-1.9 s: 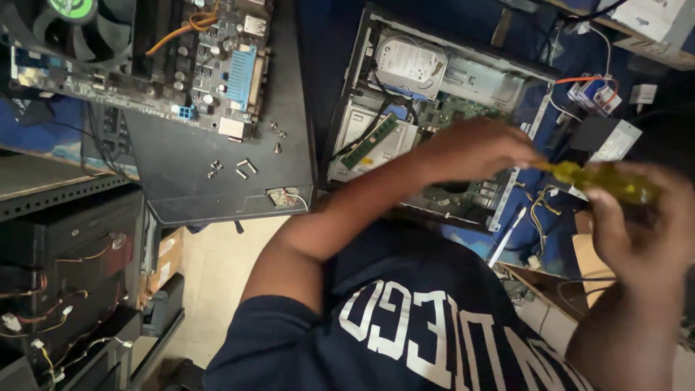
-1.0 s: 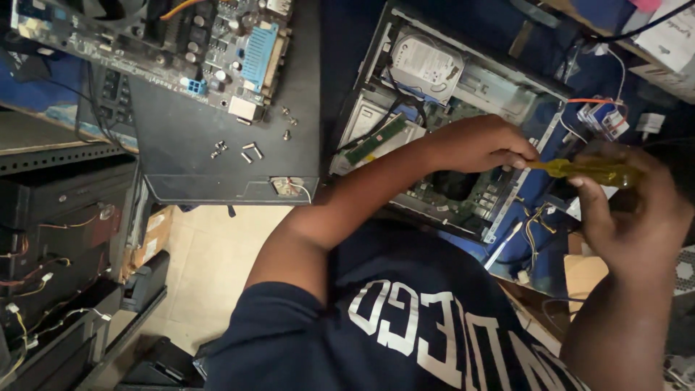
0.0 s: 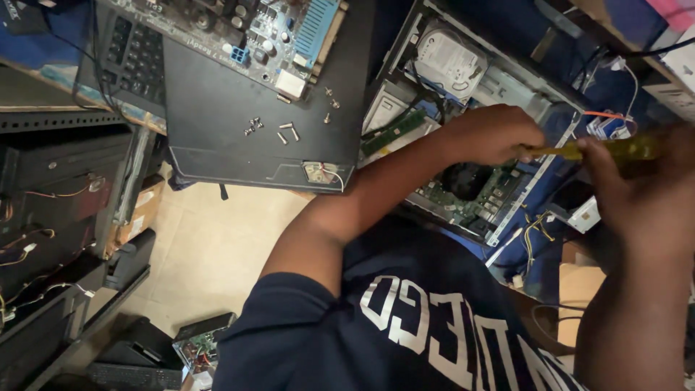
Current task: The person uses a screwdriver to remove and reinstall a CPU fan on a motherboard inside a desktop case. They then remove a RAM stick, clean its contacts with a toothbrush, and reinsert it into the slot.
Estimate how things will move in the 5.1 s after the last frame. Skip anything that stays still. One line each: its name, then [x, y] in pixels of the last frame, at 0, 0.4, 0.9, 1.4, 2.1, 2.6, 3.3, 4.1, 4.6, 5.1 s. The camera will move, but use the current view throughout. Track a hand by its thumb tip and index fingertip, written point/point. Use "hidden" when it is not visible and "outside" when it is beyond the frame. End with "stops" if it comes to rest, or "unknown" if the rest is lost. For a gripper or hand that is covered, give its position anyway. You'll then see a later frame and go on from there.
yellow-handled screwdriver: [576, 152] [579, 158] [576, 153] [575, 151] [578, 154] [578, 141] [566, 153] [565, 154] [557, 154] [553, 164]
left hand: [528, 160]/[526, 155] [523, 158]/[526, 162] [550, 161]/[548, 159] [578, 170]/[596, 135] [579, 167]/[590, 143] [554, 148]/[602, 119] [579, 169]/[588, 142] [558, 162]/[595, 119] [554, 164]/[579, 117] [552, 164]/[576, 149]
right hand: [590, 152]/[628, 149] [631, 172]/[637, 161] [608, 156]/[617, 149] [611, 156]/[620, 153] [603, 134]/[645, 165] [614, 130]/[641, 157] [593, 126]/[626, 160] [594, 193]/[604, 156] [584, 189]/[601, 162] [579, 176]/[598, 165]

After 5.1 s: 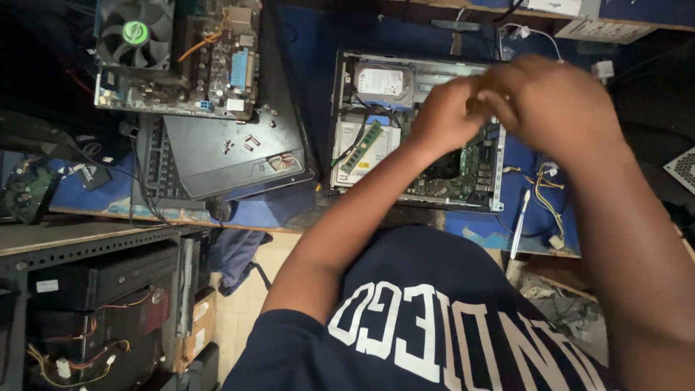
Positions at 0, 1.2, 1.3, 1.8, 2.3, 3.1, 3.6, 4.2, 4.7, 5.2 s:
yellow-handled screwdriver: [478, 104] [471, 99] [474, 98] [475, 105] [472, 99] [481, 145] [485, 152] [474, 154] [474, 149] [468, 155]
left hand: [486, 109]/[495, 89] [483, 112]/[484, 81] [482, 106]/[491, 81] [482, 115]/[490, 85] [481, 114]/[477, 88] [459, 165]/[469, 142] [466, 169]/[476, 146] [468, 170]/[477, 144] [468, 164]/[481, 141] [475, 169]/[477, 137]
right hand: [486, 96]/[499, 83] [502, 106]/[495, 76] [494, 95]/[505, 79] [484, 101]/[512, 94] [499, 110]/[489, 82] [467, 154]/[487, 127] [472, 158]/[492, 134] [492, 162]/[495, 141] [464, 160]/[492, 151] [482, 153]/[491, 137]

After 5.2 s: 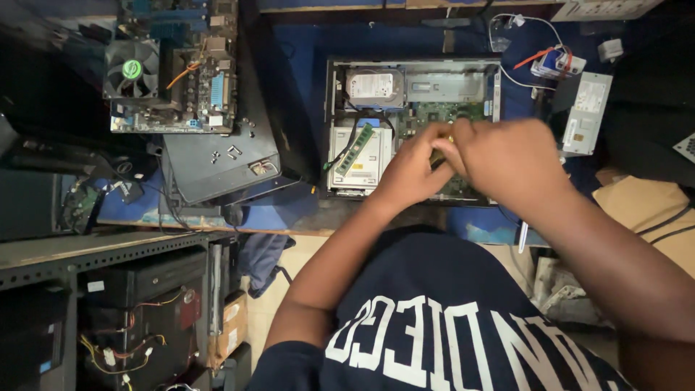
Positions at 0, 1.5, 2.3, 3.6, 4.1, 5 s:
yellow-handled screwdriver: [443, 150] [440, 149] [431, 143] [439, 145] stops
left hand: [456, 163]/[453, 132] [446, 165]/[447, 145] [433, 155]/[428, 146] [444, 159]/[439, 138] [450, 159]/[446, 130] [444, 154]/[438, 118]
right hand: [451, 147]/[462, 131] [434, 148]/[465, 139] [458, 156]/[443, 136] [434, 148]/[460, 135] [439, 150]/[453, 130] [453, 157]/[446, 133]

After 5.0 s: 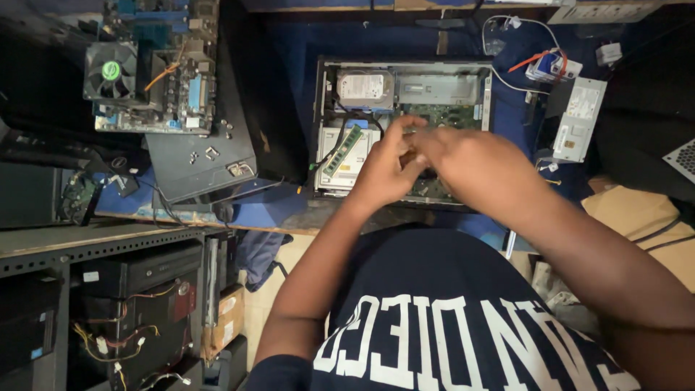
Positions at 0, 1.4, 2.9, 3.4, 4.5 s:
yellow-handled screwdriver: [415, 146] [429, 154] [427, 148] stops
black smartphone: hidden hidden [314, 288] [331, 255] [363, 213]
left hand: [425, 159]/[421, 123] [338, 273]/[341, 272] [291, 292]/[289, 290] [345, 294]/[345, 244] [355, 227]/[367, 188]
right hand: [426, 164]/[420, 139] [414, 157]/[447, 151] [420, 142]/[449, 136] stops

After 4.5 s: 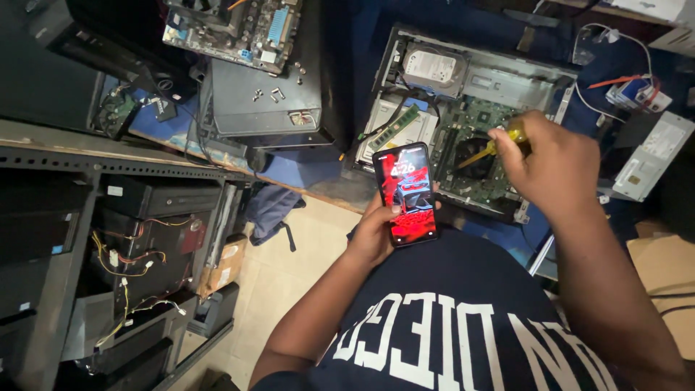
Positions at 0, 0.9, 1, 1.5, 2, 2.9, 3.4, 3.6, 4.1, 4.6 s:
black smartphone: [407, 195] [218, 126] [219, 123] [227, 114] [238, 108] [218, 120] [322, 204] [340, 193] [346, 183] [348, 180]
left hand: [398, 208]/[416, 171] [179, 118]/[193, 108] [178, 110]/[196, 104] [239, 122]/[211, 113] [287, 142]/[193, 111] [267, 133]/[166, 141] [351, 196]/[321, 206] [373, 190]/[331, 201] [382, 176]/[335, 201] [390, 180]/[385, 171]
right hand: [490, 134]/[518, 140] [498, 135]/[526, 139] [498, 135]/[526, 138] [498, 134]/[524, 141] [498, 136]/[524, 141] [502, 139]/[527, 145] [498, 135]/[522, 140] [499, 138]/[524, 143] [501, 149]/[524, 150] [491, 152]/[507, 134]

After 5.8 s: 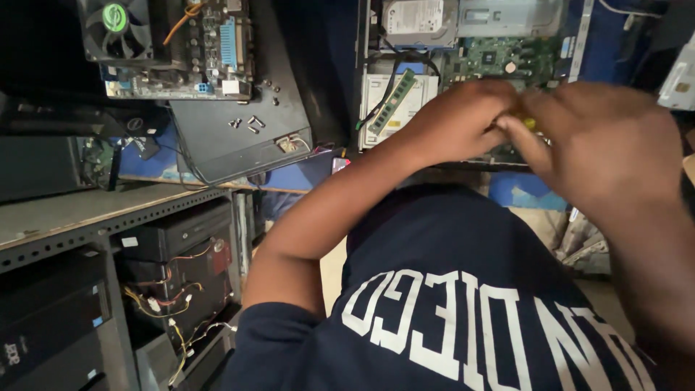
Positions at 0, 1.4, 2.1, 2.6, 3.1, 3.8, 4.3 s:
yellow-handled screwdriver: [523, 123] [521, 113] [620, 54] [612, 56] [611, 68] [601, 62] [578, 56]
left hand: [508, 133]/[514, 114] [426, 192]/[431, 183] [568, 80]/[593, 56] [559, 82]/[576, 70] [559, 90]/[576, 79] [583, 94]/[601, 55] [569, 76]/[590, 49]
right hand: [515, 129]/[542, 110] [524, 119]/[538, 94] [634, 46]/[674, 14] [618, 49]/[668, 17] [620, 64]/[668, 30] [596, 56]/[649, 55] [583, 50]/[621, 50]

